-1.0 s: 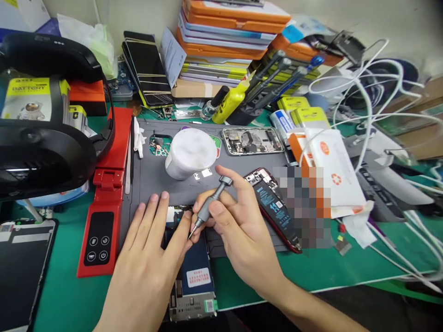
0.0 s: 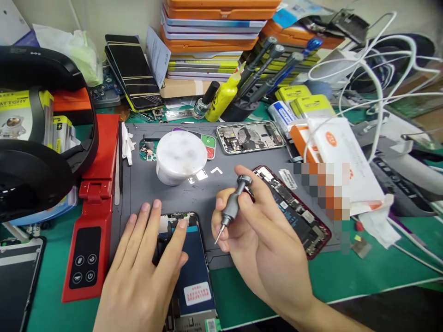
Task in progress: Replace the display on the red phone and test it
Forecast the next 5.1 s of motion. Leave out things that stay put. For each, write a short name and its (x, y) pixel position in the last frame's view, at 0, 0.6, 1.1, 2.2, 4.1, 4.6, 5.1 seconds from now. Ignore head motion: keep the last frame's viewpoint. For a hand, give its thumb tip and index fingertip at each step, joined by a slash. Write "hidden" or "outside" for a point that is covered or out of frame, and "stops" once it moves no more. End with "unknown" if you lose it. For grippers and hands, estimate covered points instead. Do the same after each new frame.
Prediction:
gray precision screwdriver: (232, 206) (210, 217) (210, 216) (208, 215) hidden (338, 307) (309, 228)
replacement phone display with green sticker: (187, 275) (187, 280) (188, 281) (190, 280) (190, 288) stops
blue protective film: (193, 264) (193, 272) (194, 272) (195, 272) (196, 278) stops
earpiece speaker with flex cable: (176, 223) (175, 224) (176, 225) (175, 224) (132, 220) (138, 215) (138, 215)
left hand: (173, 251)/(187, 221) (173, 251)/(184, 222) (170, 251)/(183, 223) (173, 251)/(185, 223) (136, 234)/(136, 212) (250, 330)/(249, 320) (202, 207)/(207, 204)
right hand: (240, 191)/(235, 170) (215, 208)/(217, 179) stops

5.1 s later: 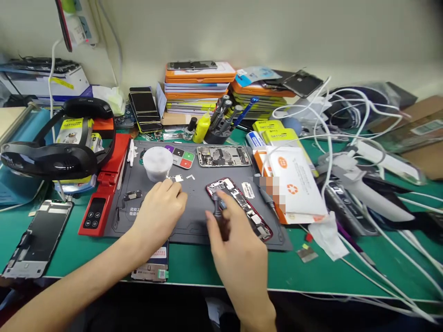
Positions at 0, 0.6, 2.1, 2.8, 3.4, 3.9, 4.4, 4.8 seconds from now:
gray precision screwdriver: (218, 207) (211, 224) (206, 217) stops
replacement phone display with green sticker: (152, 249) (151, 243) (159, 241) (159, 241) (160, 241) (160, 242) (157, 240) (158, 239)
blue protective film: (160, 247) (155, 235) (160, 230) (161, 231) (161, 231) (156, 228) (154, 235) (153, 234)
left hand: (175, 198)/(181, 198) (146, 275)/(146, 239) (152, 279)/(157, 246) (151, 278)/(157, 246) (151, 277)/(157, 246) (152, 278)/(156, 245) (147, 278)/(147, 245) (152, 274)/(153, 219)
right hand: (212, 214)/(220, 193) (195, 215)/(192, 209) (171, 209)/(169, 212) (172, 209)/(169, 213) (172, 209)/(169, 212) (168, 213)/(165, 217) (167, 236)/(161, 241) (168, 237)/(160, 239)

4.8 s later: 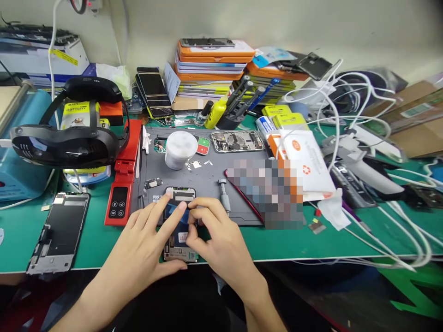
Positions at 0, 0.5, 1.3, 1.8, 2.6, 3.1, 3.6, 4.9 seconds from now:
blue protective film: (180, 219) (188, 234) (189, 235) (195, 243) (334, 309) (245, 303) outside hidden
left hand: (179, 259)/(183, 204) (185, 269)/(184, 204) (167, 229)/(178, 200) (166, 226)/(178, 203) (168, 227)/(179, 206) (187, 261)/(183, 213) (164, 318)/(174, 303) unknown
right hand: (196, 221)/(190, 223) (205, 232)/(204, 237) (211, 226)/(211, 228) (220, 245)/(220, 248) (334, 273)/(325, 286) (266, 277)/(255, 269) (167, 322)/(165, 319) outside/(164, 330)

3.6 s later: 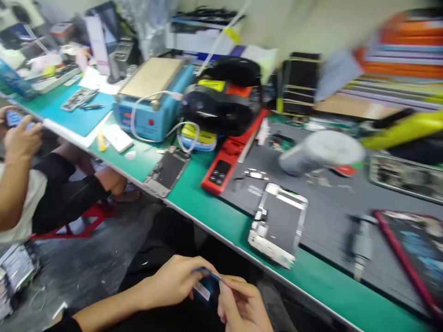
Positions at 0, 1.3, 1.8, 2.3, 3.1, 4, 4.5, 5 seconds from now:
gray precision screwdriver: (362, 245) (362, 245) (362, 245) (362, 245) (352, 225) hidden hidden (364, 232)
replacement phone display with green sticker: (279, 224) (279, 224) (279, 224) (279, 224) (279, 224) (266, 218) stops
earpiece speaker with flex cable: (255, 174) (255, 174) (255, 174) (255, 174) (255, 164) (279, 188) (277, 196) (280, 193)
right hand: (209, 277)/(206, 274) (173, 294)/(179, 285) (158, 282)/(159, 284) (405, 282)/(370, 265) (380, 218)/(364, 219) unknown

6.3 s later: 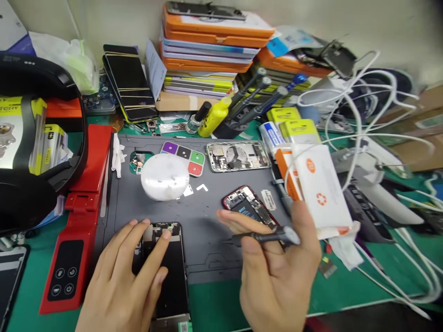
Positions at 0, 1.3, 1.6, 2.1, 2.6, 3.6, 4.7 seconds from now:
gray precision screwdriver: (267, 237) (179, 231) (178, 232) (180, 232) (180, 232) (181, 232) hidden
left hand: (152, 263)/(170, 233) (155, 263)/(166, 234) (157, 263)/(168, 234) (158, 264)/(168, 233) stops
right hand: (250, 237)/(292, 201) (175, 219)/(183, 195) (176, 219)/(182, 195) (178, 218)/(184, 195) (182, 217)/(185, 195) (185, 215)/(186, 195) unknown

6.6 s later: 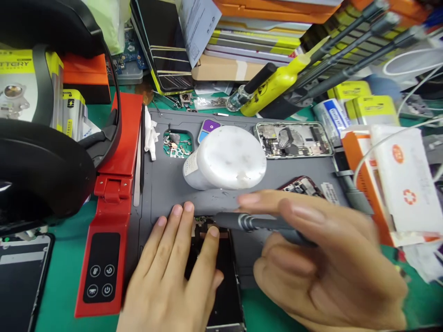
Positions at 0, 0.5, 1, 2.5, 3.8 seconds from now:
gray precision screwdriver: (256, 222) (259, 225) (259, 223) (426, 296) outside
replacement phone display with green sticker: (215, 277) (220, 285) (219, 281) (218, 288) (219, 284)
earpiece speaker with flex cable: (204, 227) (204, 228) (203, 227) (203, 228) (258, 267)
left hand: (196, 262)/(212, 227) (212, 263)/(216, 229) (208, 265)/(215, 230) (220, 285)/(202, 239) (200, 291)/(274, 271)
right hand: (255, 229)/(288, 199) (254, 224)/(293, 199) (264, 222)/(273, 198) (396, 285)/outside outside

